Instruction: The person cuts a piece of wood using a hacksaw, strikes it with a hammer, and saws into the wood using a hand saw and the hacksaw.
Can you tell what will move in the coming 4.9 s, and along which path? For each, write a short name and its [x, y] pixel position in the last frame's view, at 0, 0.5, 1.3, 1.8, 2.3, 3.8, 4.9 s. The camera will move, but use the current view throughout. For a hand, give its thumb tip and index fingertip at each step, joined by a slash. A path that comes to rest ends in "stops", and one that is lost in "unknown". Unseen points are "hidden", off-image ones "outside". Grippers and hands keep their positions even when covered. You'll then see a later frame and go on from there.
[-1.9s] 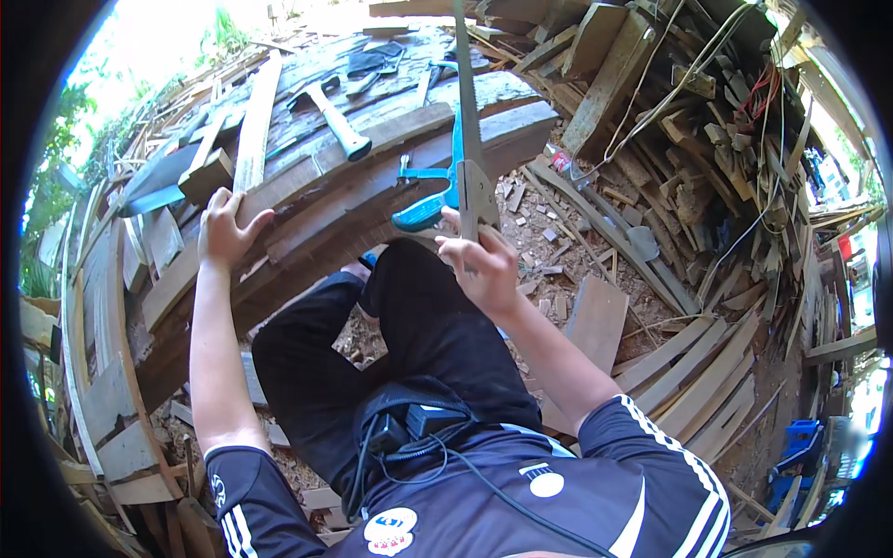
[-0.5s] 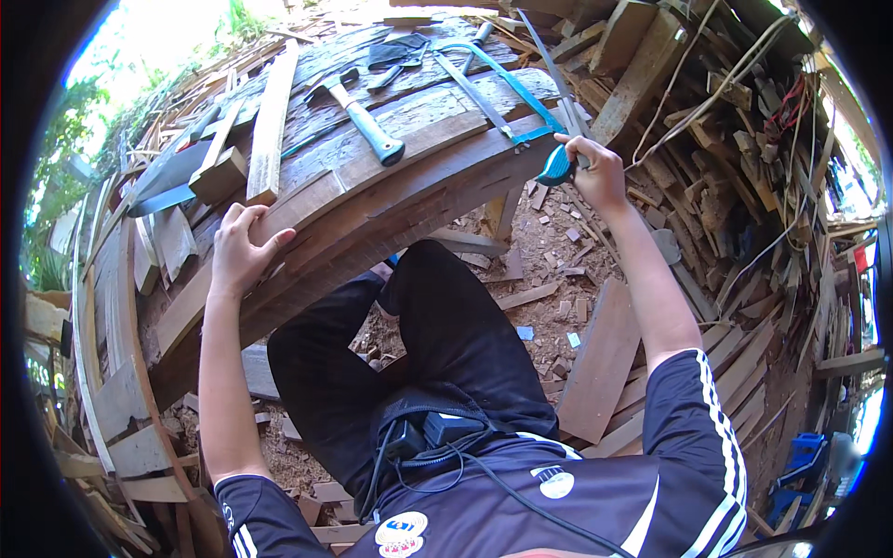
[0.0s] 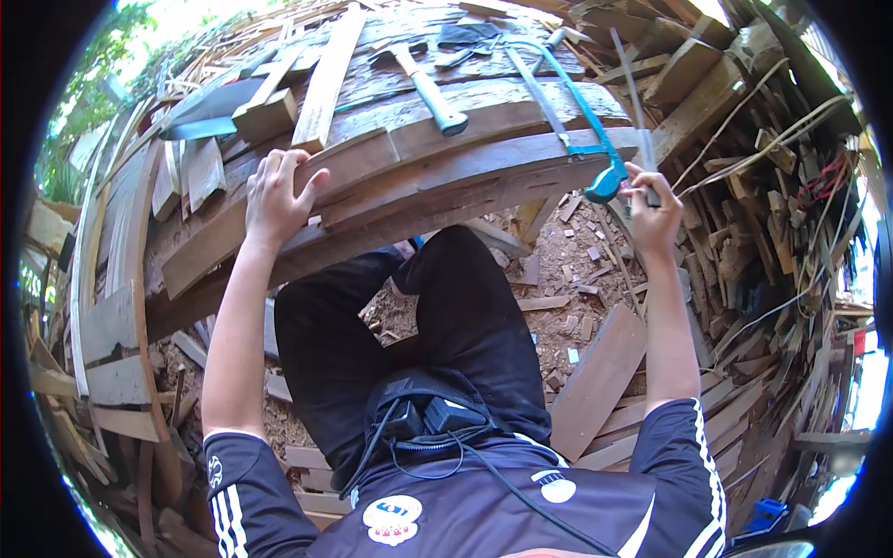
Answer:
hand saw with wooden handle: [639, 123] [607, 124] [617, 163] [444, 210] [478, 209] [432, 214] [416, 169]
long brown wooden plank: [342, 163] [334, 153] [353, 154] [348, 174] [332, 176] [352, 171] [350, 182]
left hand: [326, 174]/[303, 160] [335, 158]/[302, 139] [339, 161]/[314, 145] [392, 158]/[369, 138] [371, 194]/[331, 152] [413, 199]/[376, 151] [407, 196]/[372, 152]
right hand: [637, 185]/[634, 184] [620, 203]/[616, 202] [595, 247]/[596, 230] [493, 303]/[510, 248] [515, 314]/[530, 264] [476, 303]/[482, 245] [446, 236]/[454, 185]

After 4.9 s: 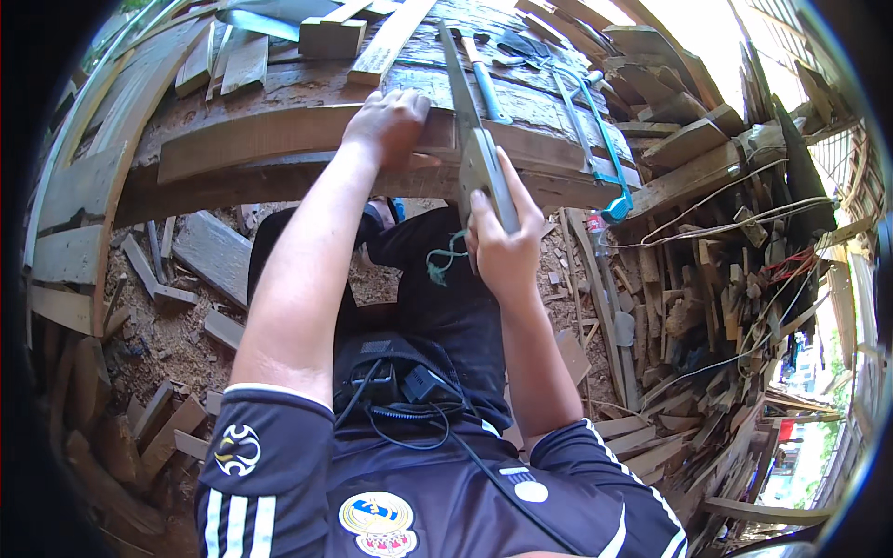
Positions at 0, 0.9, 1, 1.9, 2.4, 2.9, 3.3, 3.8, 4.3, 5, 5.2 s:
hand saw with wooden handle: [470, 133] [466, 108] [464, 107] [480, 205] [486, 205] [477, 211] [477, 216] [478, 214] [475, 205] [470, 134] [476, 171]
right hand: [478, 199]/[494, 159] [476, 158]/[495, 126] [476, 154]/[493, 124] [493, 305]/[514, 250] [493, 306]/[516, 252] [483, 310]/[510, 254] [488, 316]/[508, 265] [483, 304]/[509, 251] [487, 308]/[506, 257] [483, 217]/[500, 169] [490, 264]/[504, 212]

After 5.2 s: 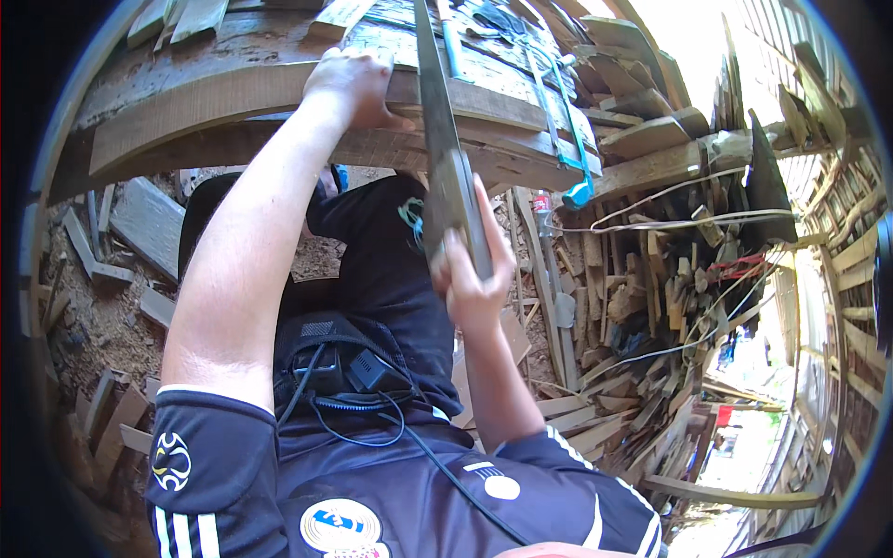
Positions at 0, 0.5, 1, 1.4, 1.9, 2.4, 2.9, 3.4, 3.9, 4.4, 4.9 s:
hand saw with wooden handle: [441, 139] [437, 157] [448, 160] [448, 123] [447, 131] [441, 123] [442, 112] [443, 105] [437, 119] [442, 121] [442, 113]
long brown wooden plank: [328, 84] [319, 81] [333, 88] [326, 92] [300, 101] [319, 97] [326, 86] [317, 85] [324, 90] [337, 82] [341, 81]
left hand: [407, 123]/[375, 62] [381, 94]/[355, 60] [402, 116]/[399, 66] [412, 127]/[407, 65] [384, 101]/[366, 74] [394, 116]/[397, 74] [392, 114]/[358, 69] [392, 109]/[356, 76] [408, 120]/[373, 54] [404, 117]/[361, 59] [406, 123]/[363, 65]
right hand: [448, 242]/[467, 186] [448, 254]/[473, 193] [457, 253]/[482, 195] [467, 186]/[483, 136] [461, 181]/[477, 131] [452, 181]/[471, 129] [451, 171]/[465, 127] [459, 158]/[473, 113] [450, 186]/[469, 138] [441, 182]/[472, 129] [446, 187]/[469, 138]

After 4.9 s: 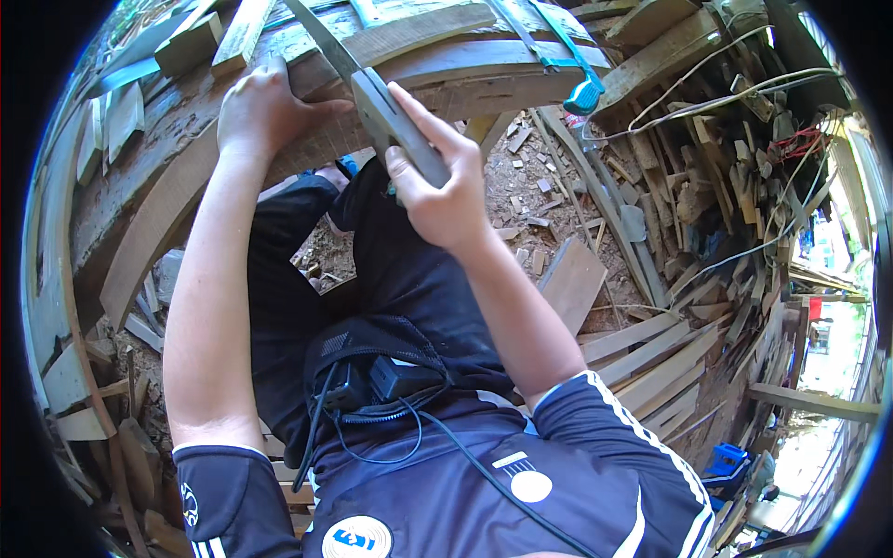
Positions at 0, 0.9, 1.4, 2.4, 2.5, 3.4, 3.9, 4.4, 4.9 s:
hand saw with wooden handle: [357, 78] [383, 120] [370, 93] [372, 80] [396, 78] [396, 104] [432, 137] [439, 222] [402, 132]
left hand: [350, 101]/[281, 70] [349, 104]/[279, 65] [325, 90]/[295, 71] [350, 104]/[278, 72] [355, 105]/[284, 80] [329, 107]/[276, 73] [343, 110]/[277, 71] [344, 104]/[279, 65] [349, 111]/[282, 63]
right hand: [401, 152]/[405, 88] [430, 204]/[432, 136] [416, 167]/[420, 107] [425, 157]/[426, 102] [473, 150]/[458, 97] [505, 134]/[485, 158] [490, 270]/[478, 210] [527, 378]/[519, 308] [478, 231]/[454, 177]

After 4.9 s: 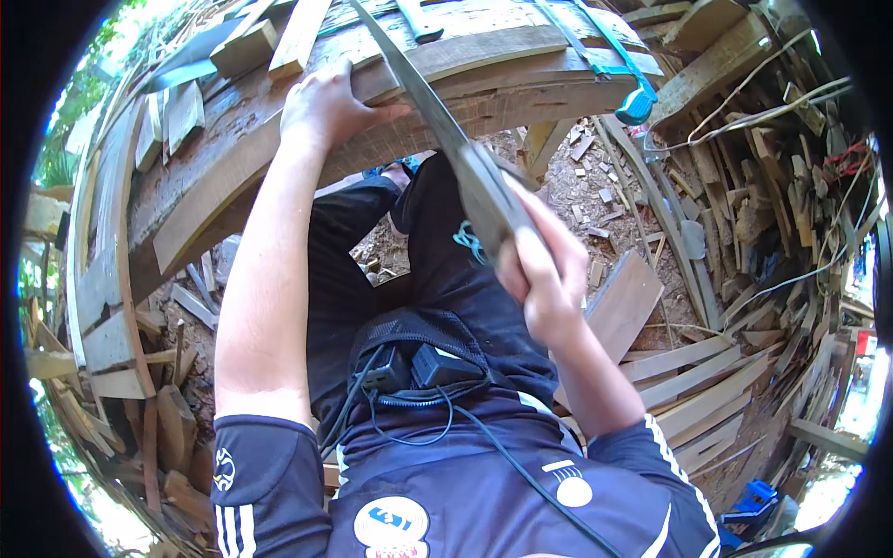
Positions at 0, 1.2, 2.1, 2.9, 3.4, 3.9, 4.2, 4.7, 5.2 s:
hand saw with wooden handle: [453, 139] [454, 148] [434, 103] [456, 162] [451, 147] [454, 137] [421, 91] [455, 146] [456, 156]
left hand: [407, 117]/[342, 70] [412, 107]/[355, 67] [420, 109]/[365, 74] [416, 106]/[361, 74] [415, 110]/[359, 70] [416, 107]/[362, 67] [414, 104]/[352, 69] [410, 107]/[357, 71] [428, 108]/[372, 72]
right hand: [523, 237]/[504, 184] [527, 244]/[511, 186] [501, 185]/[483, 140] [528, 270]/[513, 214] [522, 238]/[504, 187] [518, 224]/[501, 176] [477, 157]/[464, 118] [519, 234]/[505, 184] [502, 257]/[501, 202]

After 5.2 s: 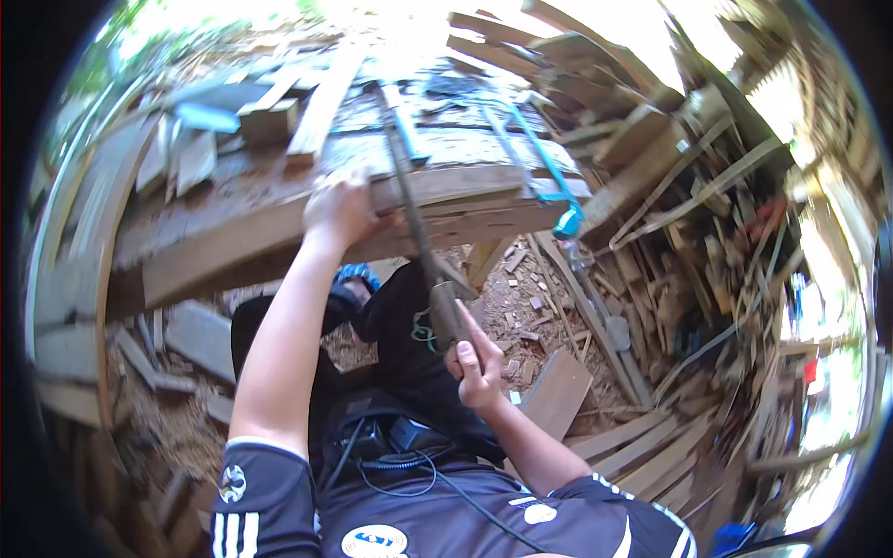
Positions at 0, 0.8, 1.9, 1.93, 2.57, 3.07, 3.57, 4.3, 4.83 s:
hand saw with wooden handle: [427, 265] [404, 261] [419, 269] [419, 262] [398, 264] [383, 259] [392, 255] [405, 339] [452, 330]
long brown wooden plank: [335, 206] [332, 198] [334, 199] [334, 199] [322, 200] [310, 204] [318, 196] [331, 173] [367, 171]
left hand: [401, 222]/[358, 182] [338, 204]/[334, 179] [362, 208]/[343, 180] [362, 208]/[343, 179] [354, 207]/[333, 181] [341, 211]/[330, 173] [319, 203]/[309, 171] [317, 169]/[301, 167] [378, 179]/[353, 167]
right hand: [462, 346]/[459, 303] [420, 344]/[429, 297] [440, 346]/[446, 300] [438, 347]/[444, 301] [418, 351]/[422, 306] [414, 347]/[422, 326] [406, 352]/[409, 344] [399, 348]/[404, 344] [435, 346]/[433, 343]

